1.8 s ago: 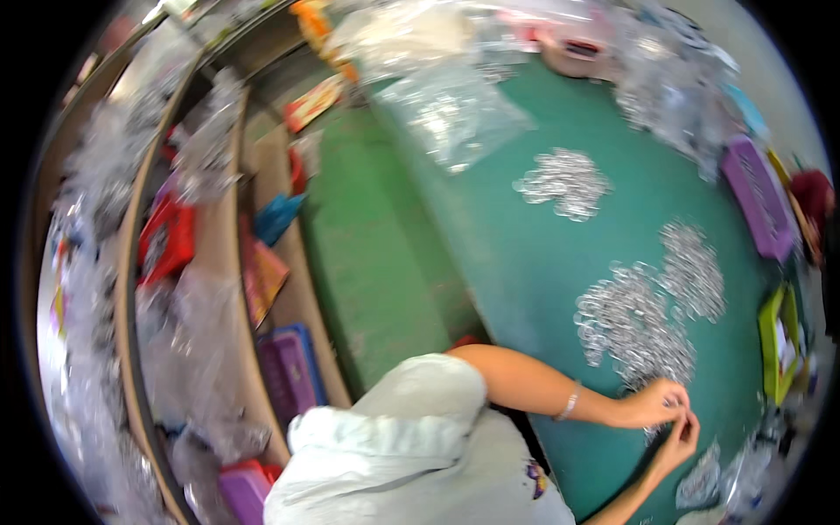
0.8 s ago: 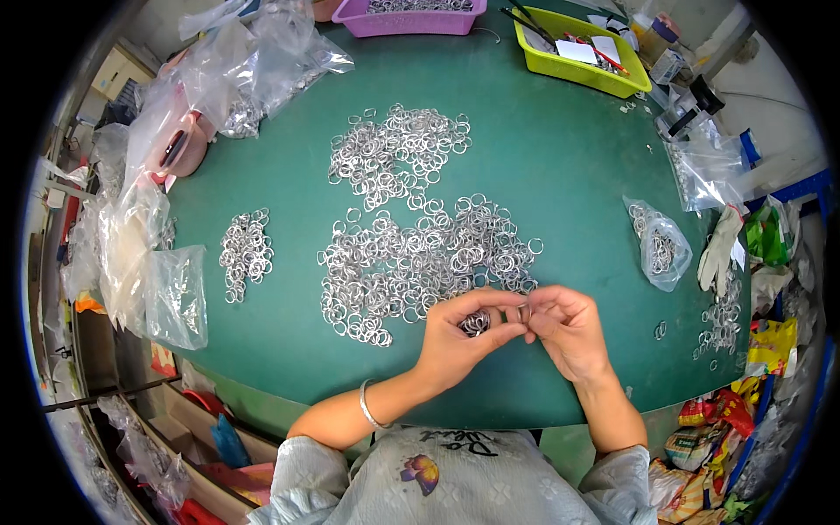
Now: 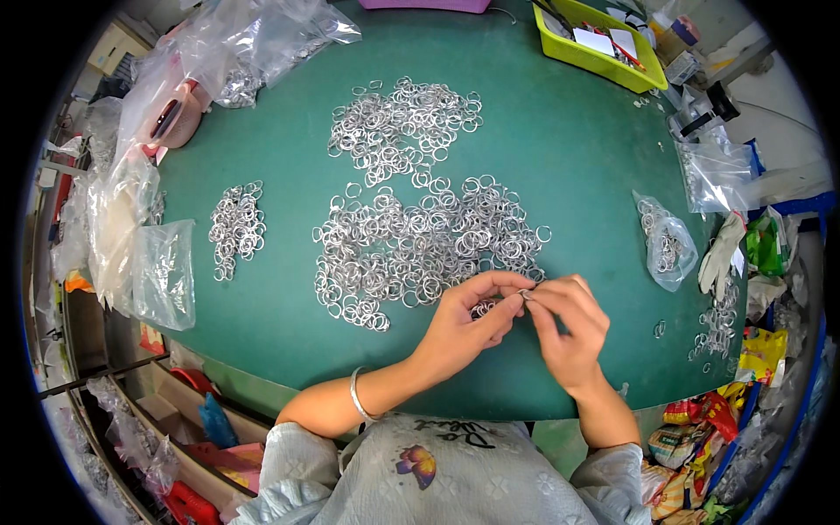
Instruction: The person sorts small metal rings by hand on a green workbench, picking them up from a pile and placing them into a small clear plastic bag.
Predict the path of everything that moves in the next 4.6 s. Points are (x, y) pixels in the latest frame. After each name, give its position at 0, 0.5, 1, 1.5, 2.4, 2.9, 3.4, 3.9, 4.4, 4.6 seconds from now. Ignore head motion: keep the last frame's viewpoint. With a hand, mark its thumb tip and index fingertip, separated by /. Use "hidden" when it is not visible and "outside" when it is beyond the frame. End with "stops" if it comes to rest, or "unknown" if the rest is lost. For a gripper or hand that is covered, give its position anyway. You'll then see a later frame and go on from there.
silver metal ring: hidden hidden (539, 297) (528, 304) (528, 312) (529, 313) hidden hidden hidden hidden
silver metal ring: hidden hidden hidden hidden hidden hidden hidden (546, 236) (544, 309) (538, 314)
left hand: (519, 304)/(532, 287) (482, 269)/(504, 281) (519, 308)/(528, 278) (519, 321)/(524, 289) (522, 321)/(544, 299) (525, 323)/(546, 302) (517, 307)/(536, 306) (522, 307)/(531, 324) (526, 326)/(532, 287) (527, 331)/(536, 297)
right hand: (528, 305)/(534, 296) (559, 290)/(565, 264) (550, 291)/(545, 291) (532, 311)/(539, 305) (522, 331)/(532, 318) (522, 334)/(532, 320) (678, 262)/(681, 259) (552, 242)/(552, 228) (558, 305)/(548, 307) (551, 314)/(540, 314)

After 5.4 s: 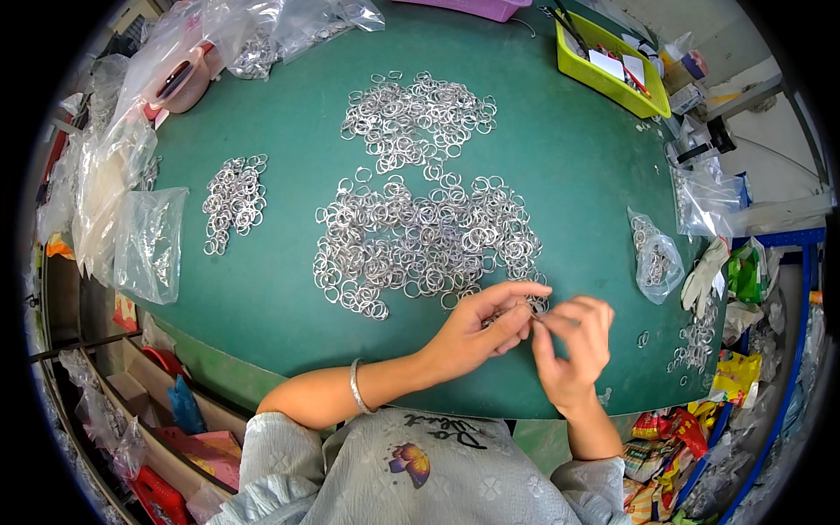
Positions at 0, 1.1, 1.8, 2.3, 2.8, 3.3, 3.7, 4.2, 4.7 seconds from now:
handful of silver rings: (491, 319) (485, 307) (486, 311) (486, 316) (488, 322) (488, 329) (486, 327) (485, 335) (487, 335)
silver metal ring: hidden (555, 276) (536, 302) (538, 307) (542, 315) (541, 322) stops
left hand: (526, 309)/(546, 294) (521, 308)/(529, 290) (526, 317)/(530, 295) (529, 319)/(535, 298) (522, 326)/(536, 301) (524, 332)/(540, 307) (520, 326)/(535, 317) (524, 332)/(537, 323) (528, 332)/(539, 322)
right hand: (537, 327)/(544, 316) (561, 274)/(554, 267) (545, 304)/(533, 310) (552, 313)/(536, 316) (545, 325)/(538, 321) (542, 334)/(539, 326) (538, 339)/(538, 332) (547, 334)/(537, 335) (545, 331)/(534, 338)

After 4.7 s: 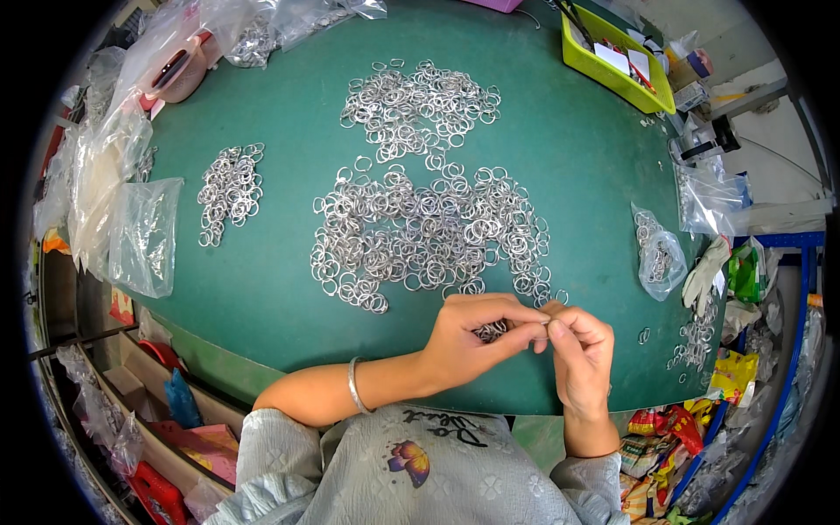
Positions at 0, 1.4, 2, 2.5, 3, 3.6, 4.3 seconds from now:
right hand: (549, 327)/(539, 334) (546, 329)/(536, 333) (547, 327)/(535, 325) (564, 318)/(546, 317) (561, 326)/(541, 332) (560, 329)/(539, 332) (554, 334)/(541, 324)

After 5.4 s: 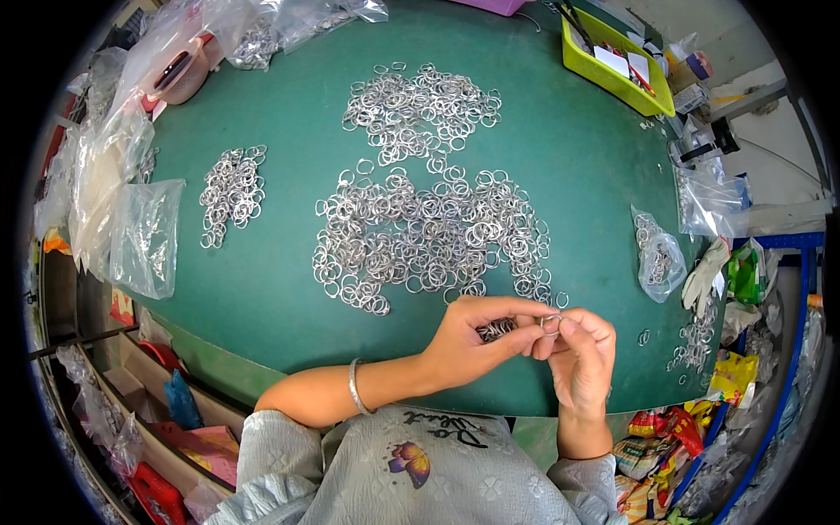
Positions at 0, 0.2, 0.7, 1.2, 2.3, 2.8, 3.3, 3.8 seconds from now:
left hand: (534, 331)/(553, 310) (531, 322)/(548, 305) (530, 319)/(546, 304) (532, 324)/(546, 308) (536, 344)/(543, 316) stops

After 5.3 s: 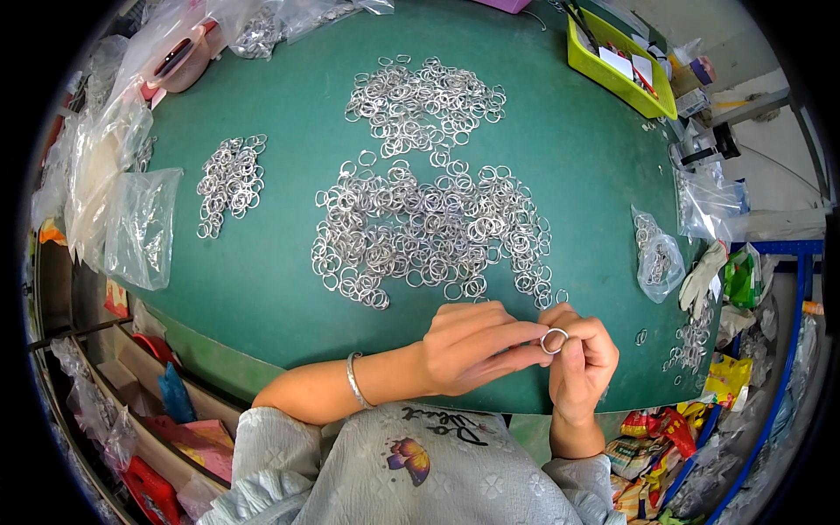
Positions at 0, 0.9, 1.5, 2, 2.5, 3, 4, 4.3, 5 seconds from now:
handful of silver rings: hidden (495, 351) (495, 334) (495, 336) (473, 292) (392, 277) (268, 252) hidden hidden
silver metal ring: (554, 341) (548, 337) (548, 325) (547, 327) (521, 287) hidden hidden hidden hidden
large pile of silver rings: (428, 231) (428, 231) (428, 231) (428, 231) (428, 231) (428, 231) (428, 231) (428, 231) (445, 220)
left hand: (540, 352)/(538, 325) (536, 347)/(551, 324) (540, 337)/(554, 310) (537, 336)/(552, 313) (512, 294)/(513, 285) outside (249, 208)/(261, 221) (207, 141)/(209, 145) (394, 249)/(392, 185)
right hand: (570, 341)/(552, 341) (546, 339)/(545, 337) (559, 321)/(542, 331) (557, 320)/(541, 331) (533, 299)/(519, 299) (503, 306)/(495, 295) (500, 311)/(494, 307) (494, 302)/(494, 294) (516, 250)/(533, 233)

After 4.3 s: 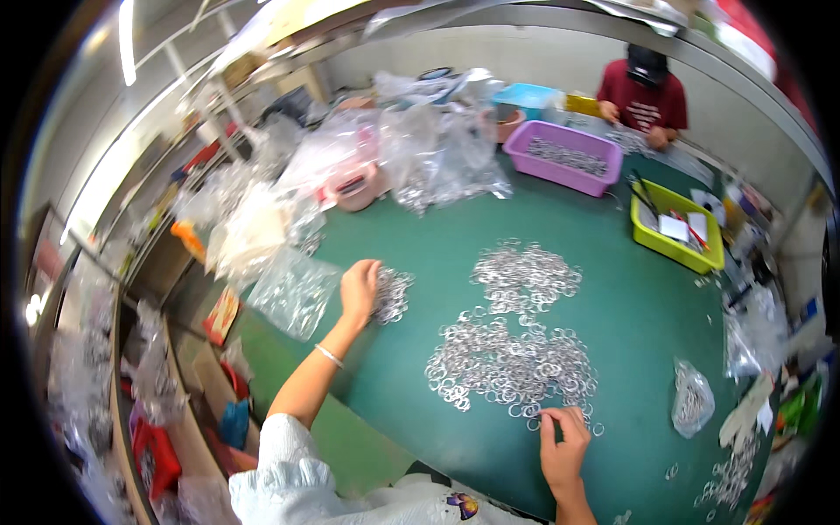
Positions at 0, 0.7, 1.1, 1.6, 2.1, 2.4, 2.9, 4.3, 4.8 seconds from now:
silver metal ring: hidden hidden hidden hidden (558, 333) (563, 363) (554, 388) (550, 398) (528, 396)
large pile of silver rings: (512, 364) (526, 362) (521, 359) (531, 362) (515, 365) stops
left hand: (377, 262)/(376, 264) (486, 374)/(494, 331) (511, 391)/(522, 354) (519, 354)/(526, 333) (556, 337)/(559, 328) (555, 362)/(558, 355) (541, 392)/(551, 383) (542, 405)/(554, 389) (531, 378)/(532, 401)
right hand: (544, 420)/(546, 414) (572, 389)/(586, 378) (545, 404)/(561, 383) outside/(309, 516) (567, 398)/(570, 382) (577, 377)/(572, 370) (560, 392)/(554, 392) (556, 401)/(549, 401) (602, 371)/(604, 363)

